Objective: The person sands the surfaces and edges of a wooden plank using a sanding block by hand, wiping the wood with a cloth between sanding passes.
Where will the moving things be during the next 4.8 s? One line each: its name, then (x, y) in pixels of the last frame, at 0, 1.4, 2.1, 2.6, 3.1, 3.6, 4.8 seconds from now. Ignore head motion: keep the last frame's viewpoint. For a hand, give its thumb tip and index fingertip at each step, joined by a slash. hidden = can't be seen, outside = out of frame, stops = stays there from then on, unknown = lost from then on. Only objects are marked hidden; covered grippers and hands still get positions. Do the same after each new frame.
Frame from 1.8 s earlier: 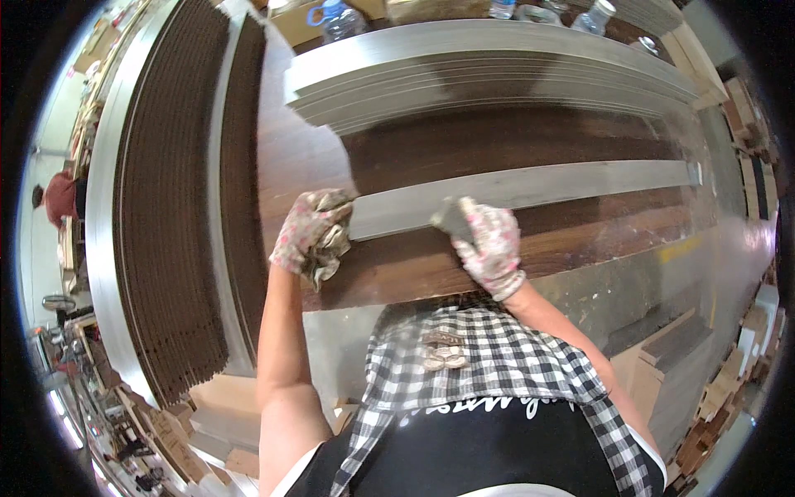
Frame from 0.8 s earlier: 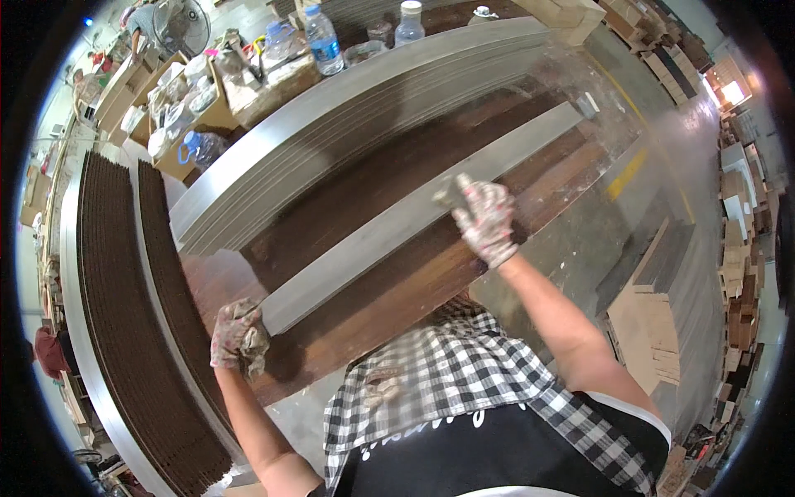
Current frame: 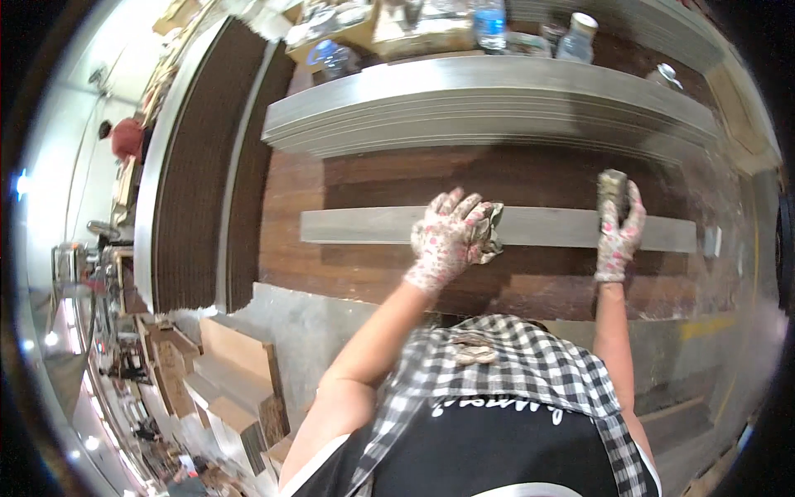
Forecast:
long grey wooden plank: (522, 226) (522, 226) (571, 220) (497, 262) stops
sanding block: (611, 193) (735, 204) (718, 231) (623, 198) (694, 215) (562, 217) (335, 245)
crumpled stained cloth: (484, 232) (710, 249) (687, 275) (620, 250) (683, 258) (528, 240) (460, 322)
left hand: (472, 232)/(484, 208) (453, 250)/(467, 202) (497, 250)/(508, 200) (490, 266)/(514, 215) (477, 261)/(505, 220) (550, 284)/(545, 238) (451, 327)/(472, 308)
right hand: (609, 201)/(629, 184) (731, 206)/(750, 202) (718, 247)/(743, 239) (614, 211)/(639, 180) (691, 213)/(710, 201) (575, 247)/(596, 199) (348, 253)/(333, 230)

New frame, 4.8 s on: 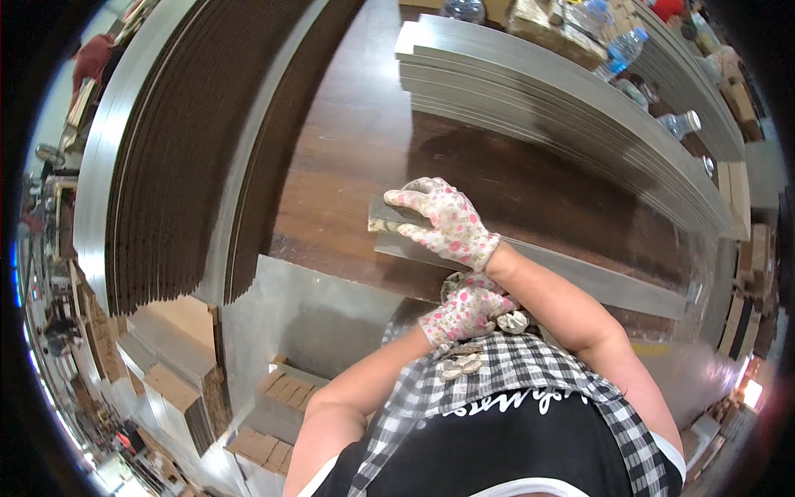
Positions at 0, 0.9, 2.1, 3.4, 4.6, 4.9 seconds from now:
long grey wooden plank: (547, 265) (547, 265) (547, 265) (547, 265) (493, 237) (499, 244)
sanding block: (389, 216) (590, 242) (678, 288) (617, 308) (451, 245) (327, 228)
crumpled stained cloth: (503, 317) (507, 305) (536, 291) (527, 284) (309, 210) (310, 214)
left hand: (491, 321)/(519, 306) (521, 304)/(514, 300) (534, 291)/(552, 252) (527, 285)/(551, 244) (340, 190)/(339, 184) (346, 196)/(339, 194)
right hand: (404, 230)/(391, 197) (589, 262)/(599, 238) (679, 292)/(682, 284) (616, 314)/(639, 302) (461, 268)/(471, 240) (346, 240)/(323, 222)

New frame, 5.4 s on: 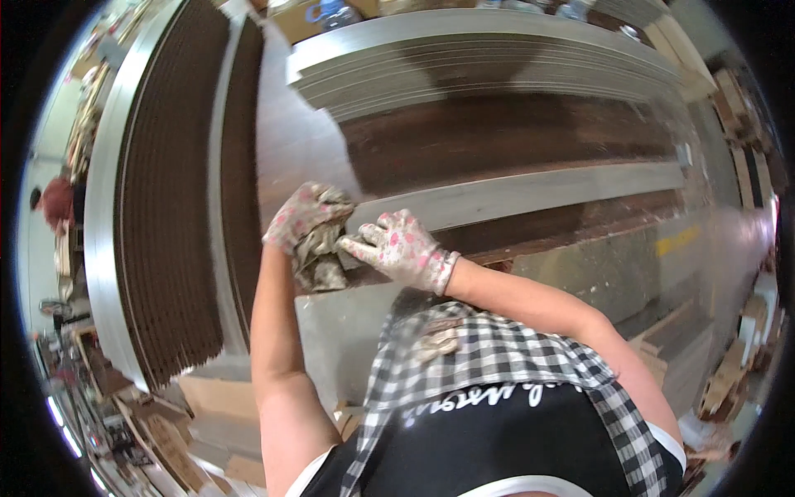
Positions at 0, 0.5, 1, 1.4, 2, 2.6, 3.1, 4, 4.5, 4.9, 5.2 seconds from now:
long grey wooden plank: (528, 193) (545, 198) (545, 198) (545, 198) (545, 198) (545, 198) (545, 198) (545, 198) (496, 200) (485, 160) (285, 73)
sanding block: (354, 246) (484, 206) (652, 186) (664, 154) (634, 148) (633, 147) (624, 146) (658, 143) (648, 137) (663, 125) (656, 114)
crumpled stained cloth: (320, 248) (438, 206) (451, 229) (512, 212) (506, 227) (350, 258) (484, 219) (502, 199) (423, 239) (398, 288) (262, 325)
left hand: (348, 210)/(343, 209) (441, 183)/(445, 170) (460, 221)/(457, 203) (512, 204)/(511, 181) (543, 214)/(542, 178) (340, 226)/(330, 207) (513, 225)/(515, 179) (554, 207)/(549, 162) (485, 217)/(480, 182) (459, 221)/(475, 171) (302, 186)/(267, 142)
right hand: (383, 251)/(351, 238) (498, 228)/(504, 192) (650, 191)/(664, 180) (662, 162)/(673, 152) (634, 154)/(644, 140) (633, 154)/(644, 142) (621, 154)/(637, 140) (655, 146)/(665, 141) (651, 146)/(660, 135) (662, 146)/(671, 138) (666, 137)/(666, 109)

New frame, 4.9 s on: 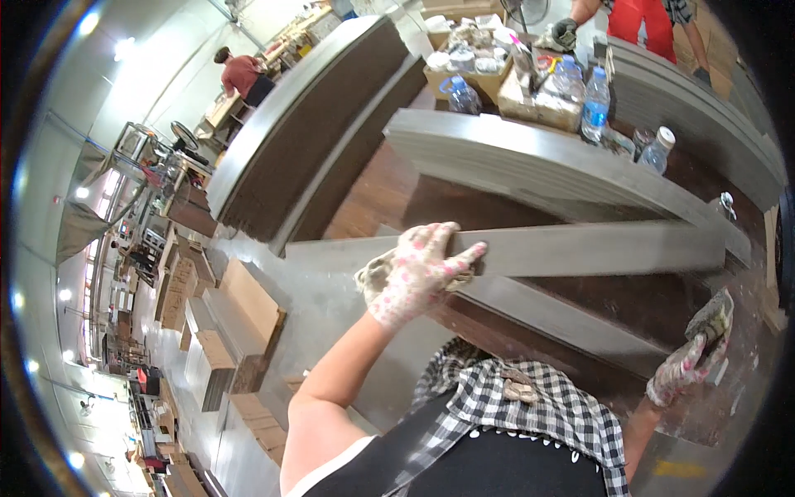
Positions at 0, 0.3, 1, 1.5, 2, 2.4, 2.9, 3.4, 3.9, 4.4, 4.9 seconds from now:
long grey wooden plank: (515, 251) (409, 122) (399, 109) (391, 112) (370, 145) stops
sanding block: (712, 317) (700, 294) (650, 281) (645, 292) (627, 295) (612, 296) (605, 294) (619, 292) (619, 294) (618, 291) (620, 287)
crumpled stained cloth: (385, 273) (310, 230) (345, 168) (344, 169) (463, 261) (508, 303) (435, 270) (479, 290) (476, 289) (478, 288) (491, 287)
left hand: (457, 273)/(482, 244) (378, 187)/(373, 154) (387, 140)/(376, 132) (381, 138)/(377, 130) (484, 194)/(475, 165) (515, 308)/(519, 277) (432, 244)/(420, 219) (517, 291)/(527, 264) (521, 301)/(531, 267) (522, 294)/(530, 264) (523, 288)/(529, 264)
right hand: (701, 340)/(710, 333) (695, 323)/(717, 295) (641, 299)/(671, 275) (638, 308)/(665, 282) (623, 306)/(640, 286) (603, 309)/(623, 286) (601, 310)/(622, 284) (615, 305)/(635, 283) (616, 306)/(635, 285) (617, 305)/(635, 282) (620, 298)/(635, 277)

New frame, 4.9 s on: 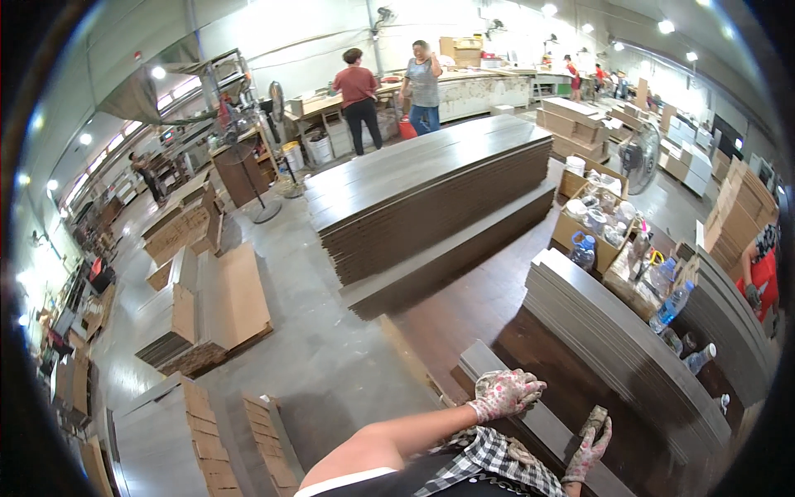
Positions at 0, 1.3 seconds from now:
sanding block: (594, 421) (572, 397)
right hand: (591, 429)/(607, 417) (575, 400)/(586, 386)

